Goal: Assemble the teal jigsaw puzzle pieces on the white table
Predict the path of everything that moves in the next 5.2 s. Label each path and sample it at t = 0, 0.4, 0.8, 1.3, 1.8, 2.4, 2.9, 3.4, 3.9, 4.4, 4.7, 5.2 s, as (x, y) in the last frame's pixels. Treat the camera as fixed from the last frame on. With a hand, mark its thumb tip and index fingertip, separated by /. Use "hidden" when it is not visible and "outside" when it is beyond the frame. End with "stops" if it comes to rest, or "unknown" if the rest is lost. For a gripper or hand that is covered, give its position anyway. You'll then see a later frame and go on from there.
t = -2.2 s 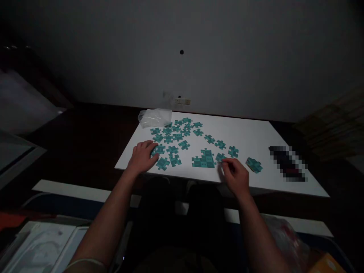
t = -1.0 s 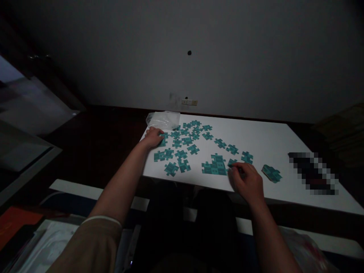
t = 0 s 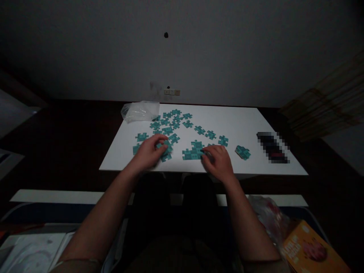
teal jigsaw edge piece: (161, 145) (179, 152) (179, 154) (178, 154) (178, 153) (178, 156) stops
left hand: (165, 144)/(166, 139) (178, 152)/(183, 149) (180, 158)/(181, 148) (177, 158)/(179, 149) (179, 158)/(180, 149) (179, 160)/(180, 151) (179, 161)/(181, 150) (180, 159)/(183, 156) (181, 160)/(183, 157) (180, 160)/(182, 157) (179, 160)/(182, 157) (181, 161)/(183, 151)
right hand: (204, 155)/(202, 152) (201, 158)/(197, 153) (201, 158)/(197, 153) (190, 158)/(188, 151) (189, 158)/(185, 148) (190, 159)/(185, 150) stops

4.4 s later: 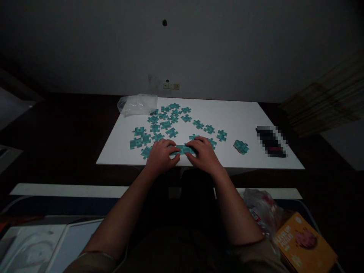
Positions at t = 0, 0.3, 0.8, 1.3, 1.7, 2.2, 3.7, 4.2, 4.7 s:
left hand: (177, 155)/(179, 151) (177, 154)/(179, 151) (178, 155)/(180, 145) (180, 154)/(180, 146) (181, 154)/(181, 146) (178, 154)/(180, 147) (165, 155)/(171, 151) (165, 154)/(170, 152) (163, 152)/(168, 151)

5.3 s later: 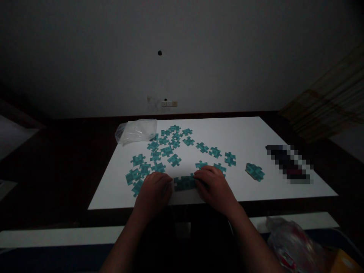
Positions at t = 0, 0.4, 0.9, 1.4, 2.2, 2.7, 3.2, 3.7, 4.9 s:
left hand: (167, 184)/(172, 182) (166, 183)/(171, 182) (166, 182)/(170, 182) (166, 182)/(170, 182) (167, 181)/(170, 181) (167, 181)/(169, 182) (168, 186)/(170, 191) (136, 196)/(131, 185) (135, 180)/(135, 168)
right hand: (198, 181)/(192, 178) (198, 181)/(191, 179) (198, 180)/(192, 178) (198, 181)/(193, 179) (199, 180)/(196, 180) (200, 182)/(209, 192) (202, 182)/(214, 196) stops

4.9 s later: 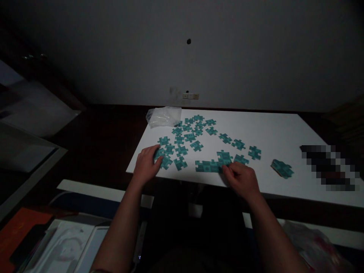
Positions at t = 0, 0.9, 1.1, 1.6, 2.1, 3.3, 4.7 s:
left hand: (161, 156)/(161, 146) (176, 172)/(182, 158) (179, 170)/(182, 158) (184, 172)/(186, 155) (155, 171)/(155, 159) (162, 158)/(162, 151) (189, 149)/(192, 147)

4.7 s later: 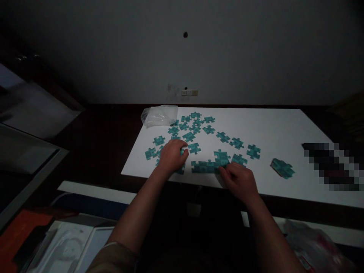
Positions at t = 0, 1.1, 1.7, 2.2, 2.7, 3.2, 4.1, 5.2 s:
teal jigsaw piece: (159, 140) (159, 141) (154, 139) (150, 141) (151, 142) hidden hidden hidden
left hand: (185, 150)/(188, 147) (158, 147)/(160, 135) (154, 142)/(154, 132) (150, 138)/(150, 136) (154, 140)/(155, 140) (155, 139)/(157, 139) (169, 143)/(164, 132) (162, 127)/(161, 116)

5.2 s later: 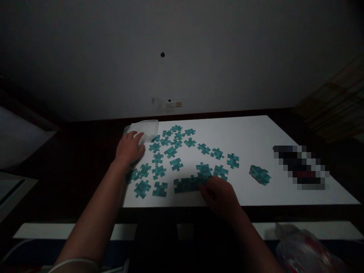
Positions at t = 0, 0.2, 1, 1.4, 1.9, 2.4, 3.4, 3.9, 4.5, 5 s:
teal jigsaw piece: (189, 143) (189, 143) (189, 143) (191, 142) (190, 149) (191, 153) hidden hidden hidden hidden
left hand: (143, 145)/(142, 133) (141, 146)/(139, 137) (165, 161)/(170, 151) (187, 146)/(193, 138) (192, 153)/(187, 150) (186, 157)/(191, 148) (205, 153)/(201, 146) (207, 152)/(198, 146) (213, 157)/(221, 148) (212, 158)/(223, 146)
right hand: (203, 184)/(209, 196) (202, 185)/(209, 198) (201, 183)/(208, 195) (201, 184)/(210, 195) (202, 186)/(209, 198) (203, 186)/(211, 199) (203, 188)/(211, 200) (203, 189)/(212, 200) (204, 190)/(215, 201) (206, 190)/(215, 202)

